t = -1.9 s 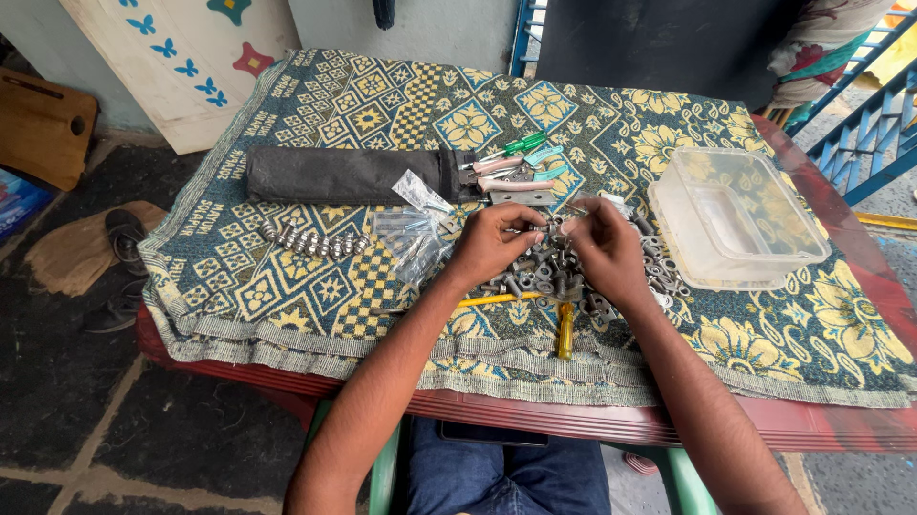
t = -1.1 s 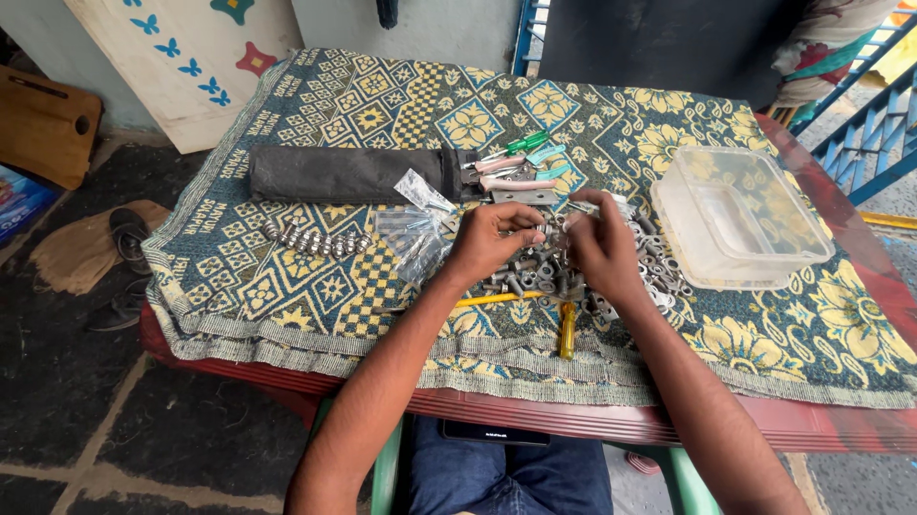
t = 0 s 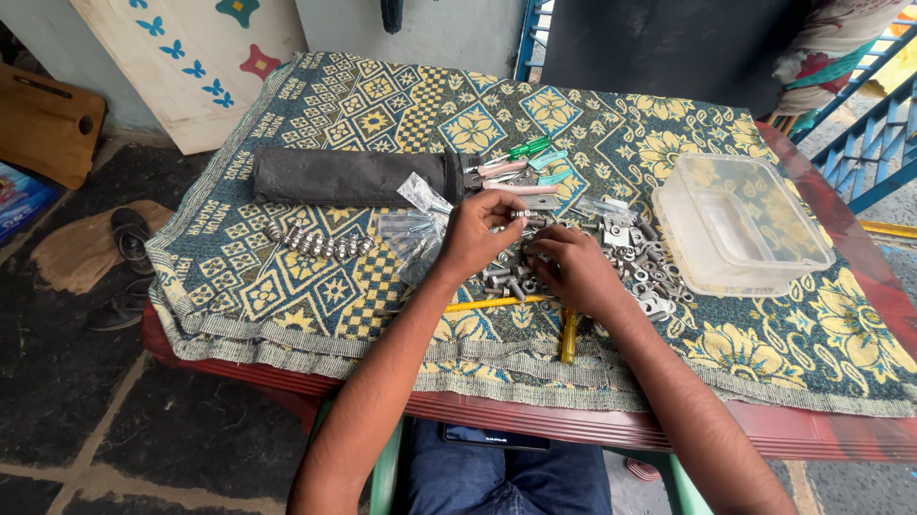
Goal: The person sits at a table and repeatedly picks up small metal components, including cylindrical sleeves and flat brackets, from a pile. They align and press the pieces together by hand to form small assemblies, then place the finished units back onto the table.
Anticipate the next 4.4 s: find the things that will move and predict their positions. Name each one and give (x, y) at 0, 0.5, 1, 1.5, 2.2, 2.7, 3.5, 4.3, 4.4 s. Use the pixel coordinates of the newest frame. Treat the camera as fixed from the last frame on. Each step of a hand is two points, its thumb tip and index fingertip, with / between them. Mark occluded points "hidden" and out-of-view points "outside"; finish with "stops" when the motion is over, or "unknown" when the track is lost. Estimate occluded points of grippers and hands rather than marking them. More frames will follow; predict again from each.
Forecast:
thin metal bolt with nuts: (517, 215) (531, 222) (538, 229) (541, 228) (543, 231) (542, 228) (543, 225) (542, 232) (539, 233)
left hand: (524, 221)/(525, 210) (532, 231)/(536, 215) (537, 237)/(540, 222) (540, 237)/(543, 222) (541, 236)/(546, 225) (543, 238)/(547, 223) (541, 233)/(543, 218) (544, 238)/(545, 227) (546, 241)/(541, 228)
right hand: (532, 267)/(530, 250) (565, 226)/(562, 226) (556, 240)/(554, 226) (560, 237)/(559, 228) (559, 242)/(555, 224) (559, 241)/(568, 214) (565, 240)/(582, 201) (555, 241)/(556, 235) (555, 244)/(553, 236)

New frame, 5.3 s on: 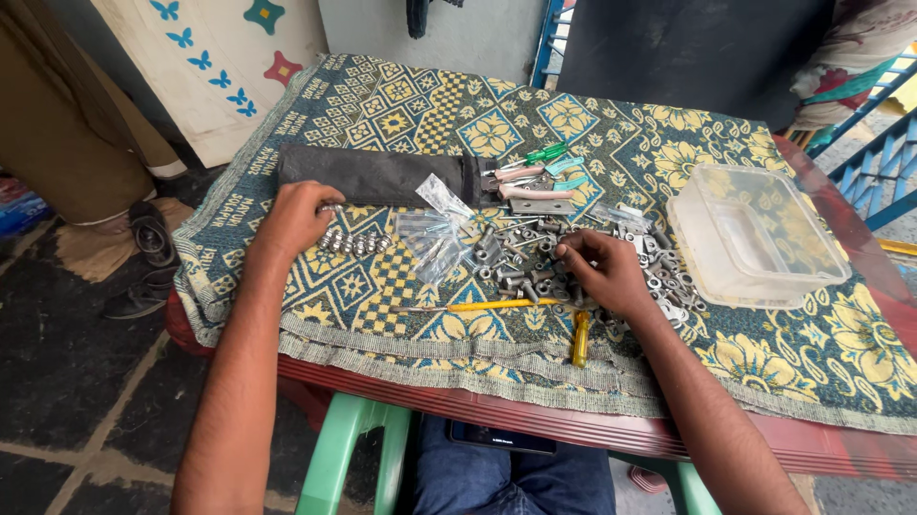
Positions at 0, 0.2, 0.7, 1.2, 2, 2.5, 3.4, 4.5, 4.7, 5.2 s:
thin metal bolt with nuts: (328, 209) (332, 219) (294, 228) (287, 213) (301, 222) (309, 228) stops
long thin metal bolt: hidden hidden hidden hidden hidden hidden (526, 214) (565, 217) (542, 195) (512, 192)
left hand: (332, 212)/(343, 196) (330, 215)/(346, 206) (286, 231)/(309, 212) (287, 221)/(298, 212) (400, 217)/(417, 202) (519, 213)/(517, 204) (521, 196)/(513, 204) (572, 225)/(575, 216) (544, 200)/(547, 196) (515, 196)/(516, 184)
right hand: (562, 252)/(561, 249) (564, 251)/(563, 249) (561, 250)/(562, 248) (562, 250)/(562, 248) (572, 241)/(572, 240) (618, 228)/(619, 217) (633, 239)/(621, 224) (577, 239)/(583, 227) (572, 235)/(574, 217) (546, 240)/(532, 224)

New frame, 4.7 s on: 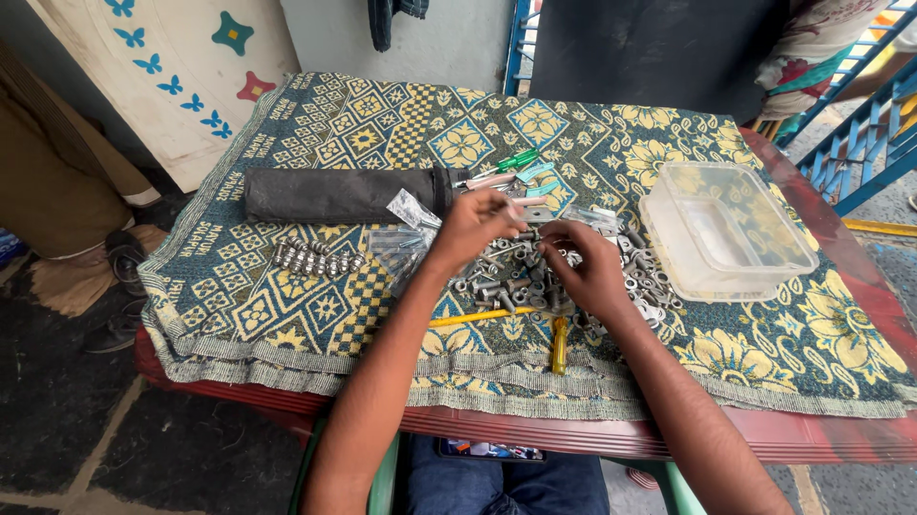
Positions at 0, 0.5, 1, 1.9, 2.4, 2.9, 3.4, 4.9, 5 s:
long thin metal bolt: (513, 209) (484, 208) (473, 208) (484, 232) stops
left hand: (516, 214)/(519, 209) (486, 212)/(487, 199) (475, 213)/(473, 201) (469, 227)/(471, 217) (464, 237)/(463, 231) stops
right hand: (543, 248)/(544, 230) (519, 254)/(505, 239) (521, 240)/(506, 227) (554, 251)/(535, 237) (565, 253)/(561, 242) (567, 247)/(554, 232) (568, 262)/(560, 250) (615, 268)/(604, 251) (624, 261)/(615, 250)

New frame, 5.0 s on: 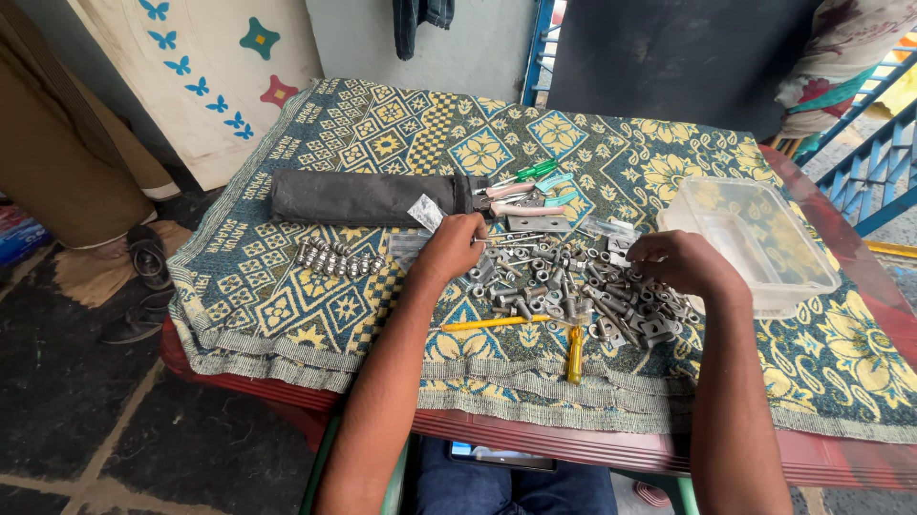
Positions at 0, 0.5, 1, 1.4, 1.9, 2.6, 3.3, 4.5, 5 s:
thin metal bolt with nuts: hidden hidden hidden hidden hidden hidden (552, 255) (523, 245) (527, 247)
steel hex nut: hidden hidden hidden hidden hidden hidden (565, 255) (537, 246) (547, 248)
left hand: (482, 242)/(482, 236) (485, 238)/(487, 230) (482, 233)/(496, 223) (505, 245)/(522, 238) (514, 247)/(529, 239) (507, 243)/(519, 232) (556, 266)/(556, 251) (525, 252)/(532, 235) (527, 257)/(533, 241)
right hand: (640, 270)/(631, 259) (648, 265)/(636, 254) (578, 273)/(566, 250) (586, 270)/(575, 247) (622, 238)/(615, 222) (611, 282)/(605, 265) (573, 249)/(568, 244) (541, 262)/(542, 234) (554, 254)/(555, 233)

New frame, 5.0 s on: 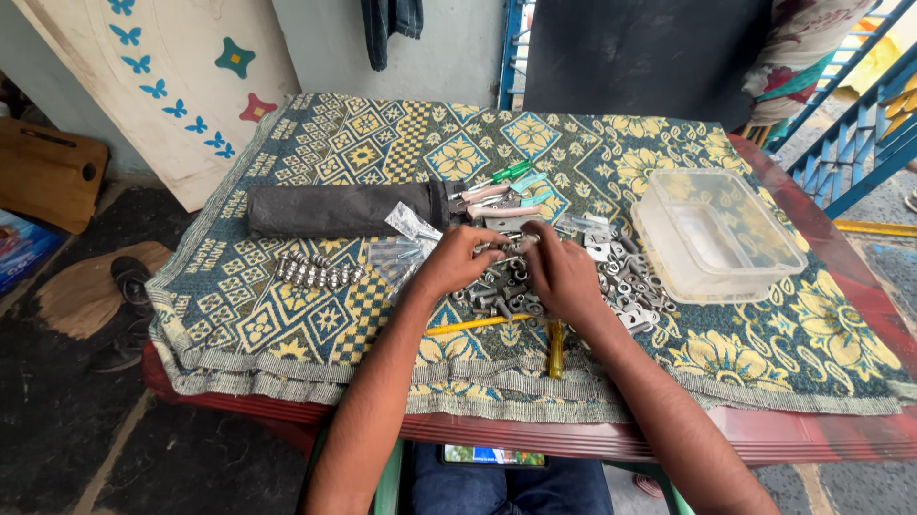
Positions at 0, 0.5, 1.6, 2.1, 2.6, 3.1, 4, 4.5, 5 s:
right hand: (527, 250)/(527, 229) (519, 260)/(518, 236) (522, 240)/(524, 246) (520, 250)/(523, 251) (527, 241)/(525, 252) (526, 241)/(527, 251) (640, 287)/(628, 280) (623, 289)/(624, 279) (541, 243)/(543, 239)

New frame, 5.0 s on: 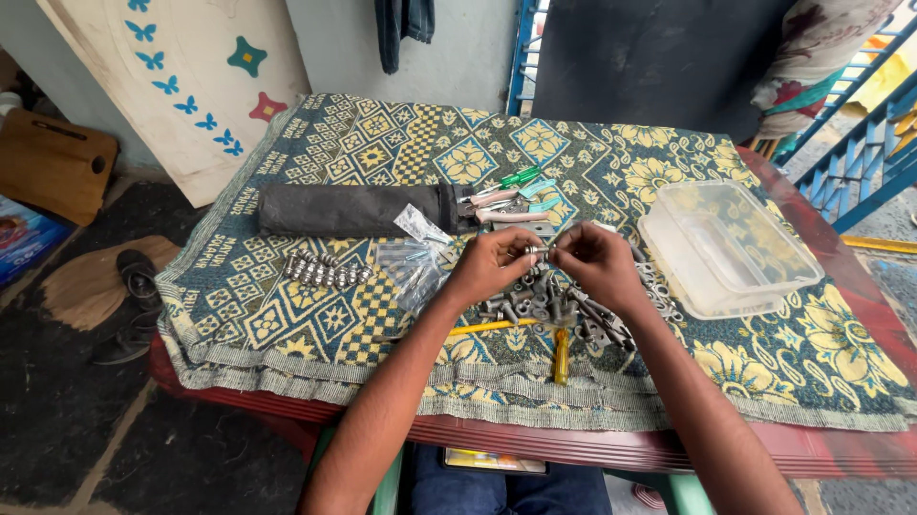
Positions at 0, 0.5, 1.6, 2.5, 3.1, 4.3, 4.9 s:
thin metal bolt with nuts: (533, 250) (533, 250) (531, 248) (535, 253) (535, 256) (533, 254) (517, 241)
steel hex nut: (552, 253) (549, 252) (545, 251) (545, 255) (547, 258) (545, 254) (530, 240)
right hand: (555, 252)/(557, 248) (557, 255)/(546, 243) (549, 258)/(547, 242) (546, 265)/(552, 240) (554, 267)/(566, 231) (547, 263)/(548, 252) (546, 263)/(544, 259)

